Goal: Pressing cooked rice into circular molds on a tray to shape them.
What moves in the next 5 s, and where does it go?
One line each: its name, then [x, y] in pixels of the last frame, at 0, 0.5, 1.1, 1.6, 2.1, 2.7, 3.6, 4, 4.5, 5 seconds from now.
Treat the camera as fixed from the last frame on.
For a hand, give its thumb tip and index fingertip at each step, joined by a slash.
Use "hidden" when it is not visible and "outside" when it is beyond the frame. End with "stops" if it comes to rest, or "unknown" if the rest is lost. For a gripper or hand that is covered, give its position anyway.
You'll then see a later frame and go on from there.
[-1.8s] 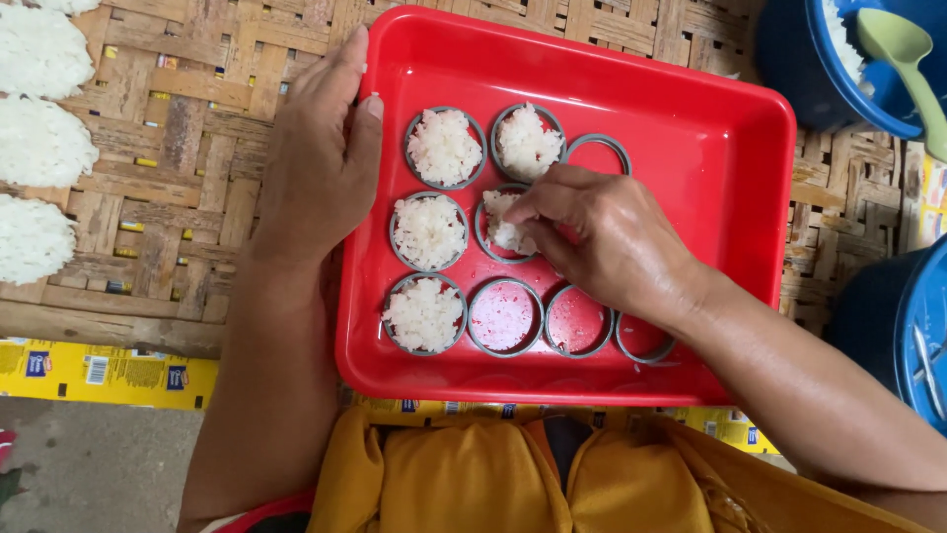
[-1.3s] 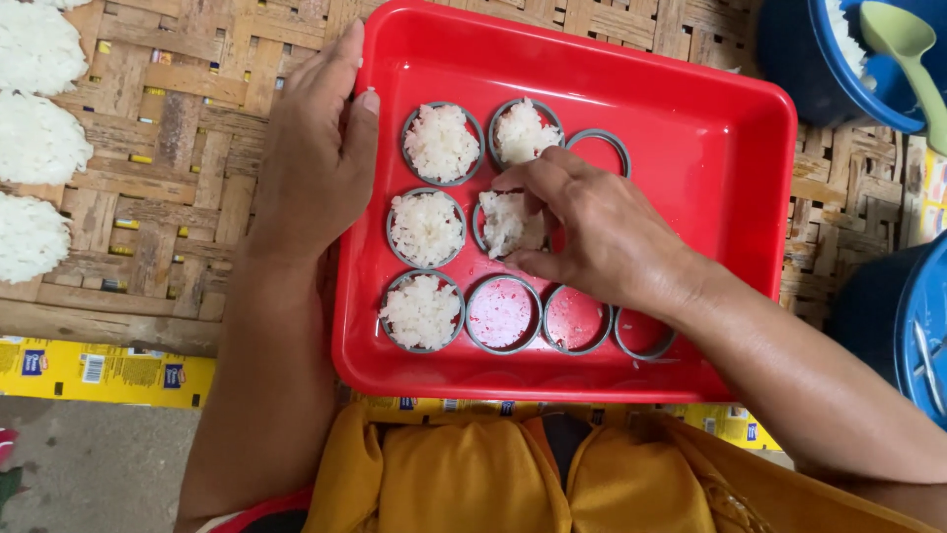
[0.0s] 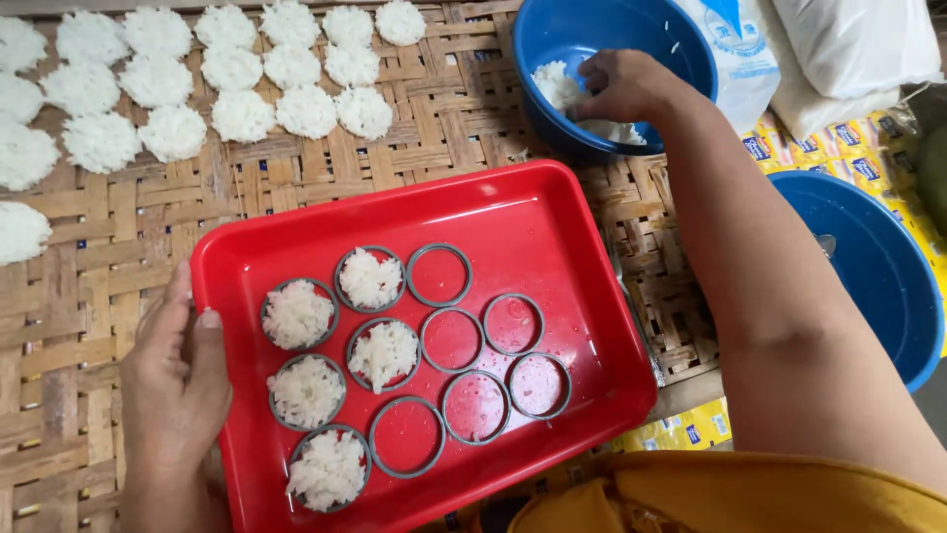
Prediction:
clump of cooked rice: hidden hidden hidden hidden [608, 79] [619, 71] [428, 420] [420, 433] [419, 427] [416, 418]
left hand: [208, 325]/[189, 269] [214, 325]/[189, 269] [216, 326]/[195, 270] [214, 325]/[192, 271] [212, 325]/[191, 272] [215, 320]/[190, 266] [208, 324]/[187, 272] [212, 321]/[188, 270] [210, 319]/[211, 300] [211, 319]/[210, 294]
right hand: [568, 120]/[583, 72] [575, 128]/[582, 94] [561, 90]/[574, 81] [569, 138]/[574, 91] [601, 119]/[590, 66] [641, 42]/[607, 54] [440, 446]/[388, 409] [396, 441]/[389, 439] [423, 415]/[408, 403] [434, 444]/[413, 417]

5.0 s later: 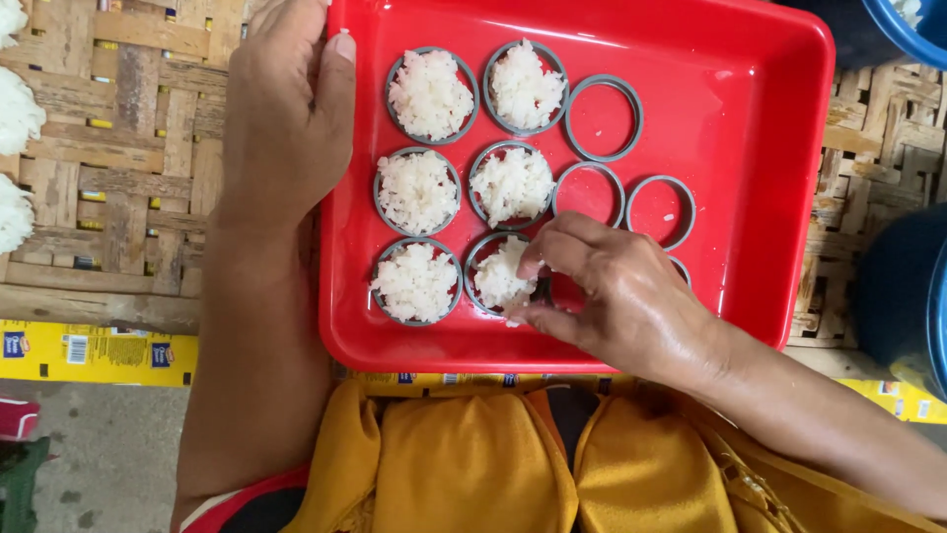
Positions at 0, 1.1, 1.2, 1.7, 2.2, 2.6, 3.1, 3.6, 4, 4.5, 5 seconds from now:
left hand: [343, 47]/[351, 9] [345, 48]/[352, 31] [344, 47]/[353, 28] [344, 50]/[352, 13] [341, 52]/outside [342, 27]/outside [354, 27]/outside [360, 26]/outside [358, 30]/outside [354, 29]/outside [349, 36]/outside
right hand: [537, 312]/[531, 276] [559, 307]/[531, 289] [553, 308]/[533, 293] [544, 314]/[506, 254] [534, 319]/[507, 278] outside [859, 18]/outside [860, 10]/outside [907, 26]/outside outside outside

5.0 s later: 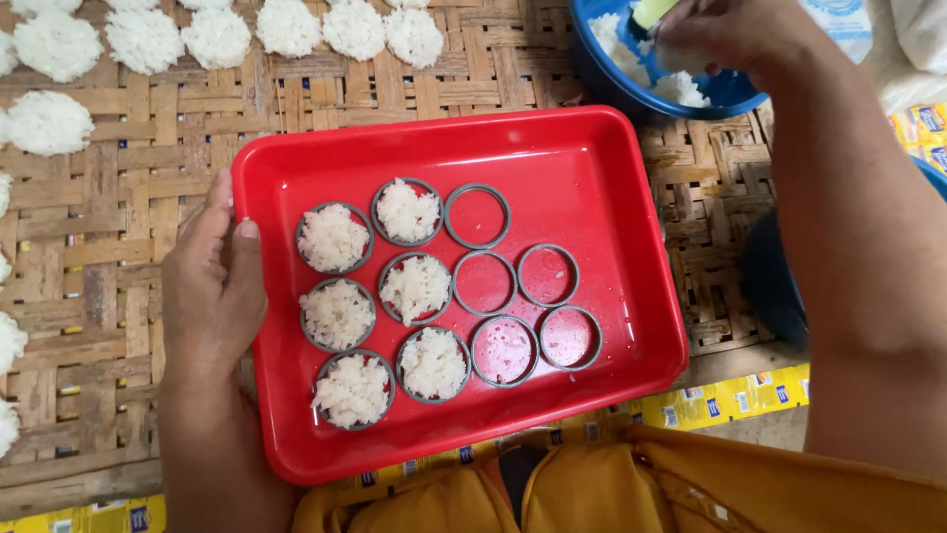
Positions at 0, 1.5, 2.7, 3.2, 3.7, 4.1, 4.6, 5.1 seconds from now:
clump of cooked rice: [678, 56] [504, 353] [500, 349] [501, 347] [499, 350] [498, 345] [503, 332] [503, 332]
left hand: [246, 233]/[227, 178] [245, 243]/[254, 188] [245, 240]/[264, 224] [247, 236]/[262, 222] [248, 235]/[265, 224] [241, 240]/[265, 198] [240, 215]/[223, 159] [246, 214]/[230, 157]
right hand: [664, 36]/[660, 31] [529, 342]/[505, 319] [520, 351]/[520, 325] [518, 332]/[513, 328] [517, 354]/[478, 342] [531, 350]/[520, 338] [687, 89]/[685, 37] [658, 92]/[663, 59]

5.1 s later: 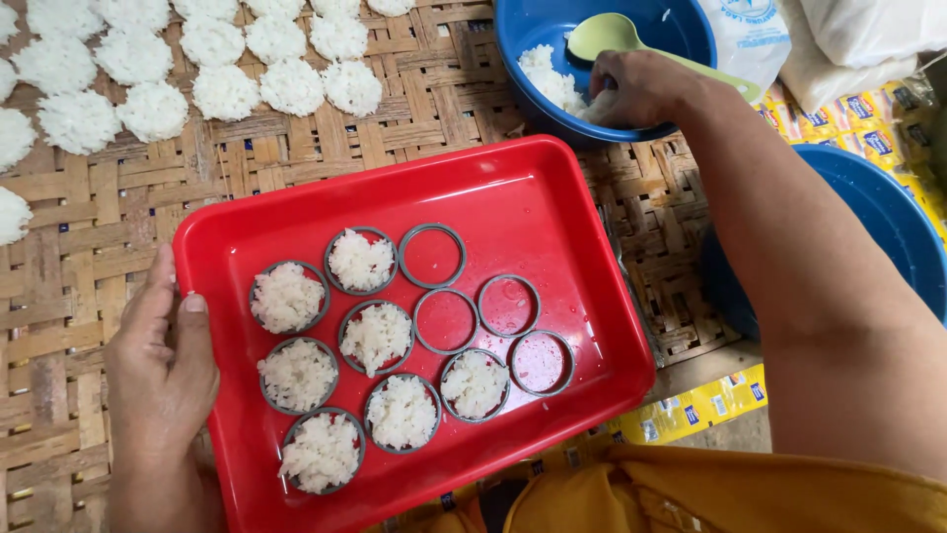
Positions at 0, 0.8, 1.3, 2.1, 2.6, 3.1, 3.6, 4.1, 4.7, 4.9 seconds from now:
clump of cooked rice: hidden [617, 89] [612, 103] [588, 58] [454, 315] [446, 323] stops
right hand: [597, 125]/[597, 94] [622, 101]/[613, 51] [596, 116]/[601, 92] [620, 77]/[664, 83] [491, 311]/[441, 310] [469, 309]/[459, 300] [461, 307]/[456, 288] [468, 316]/[446, 313] [462, 306]/[447, 294] [483, 314]/[438, 313]

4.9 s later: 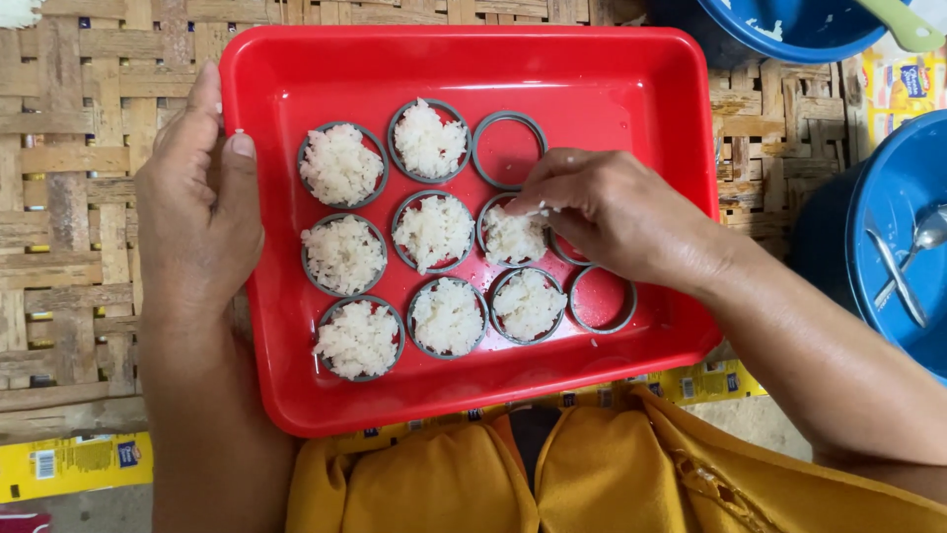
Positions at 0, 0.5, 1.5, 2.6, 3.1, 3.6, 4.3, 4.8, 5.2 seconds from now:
clump of cooked rice: hidden hidden hidden outside outside outside outside outside [548, 81]
left hand: [236, 140]/[213, 75] [232, 146]/[213, 77] [234, 135]/[207, 49] [232, 129]/[202, 53] stops
right hand: [560, 225]/[509, 212] [565, 230]/[539, 215] outside outside outside outside [730, 16]/outside outside [582, 98]/[526, 69]

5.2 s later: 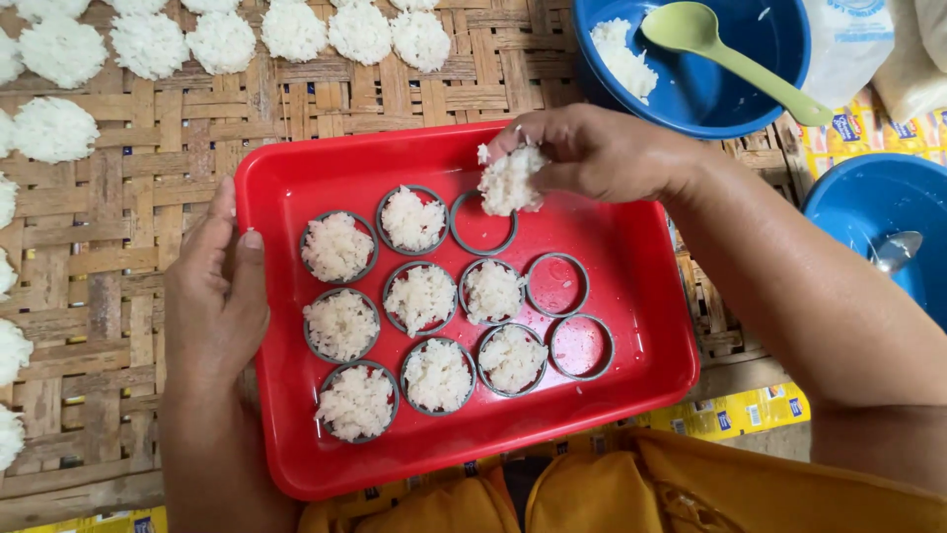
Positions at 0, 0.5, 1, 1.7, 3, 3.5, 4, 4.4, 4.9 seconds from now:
clump of cooked rice: [511, 179] [482, 217] stops
right hand: [541, 188]/[493, 171] [493, 224]/[484, 203] [513, 214]/[493, 183] [503, 213]/[499, 207] [508, 212]/[494, 200] [512, 190]/[485, 183] [636, 104]/[654, 61] [637, 89]/[654, 60] [647, 102]/[656, 78]

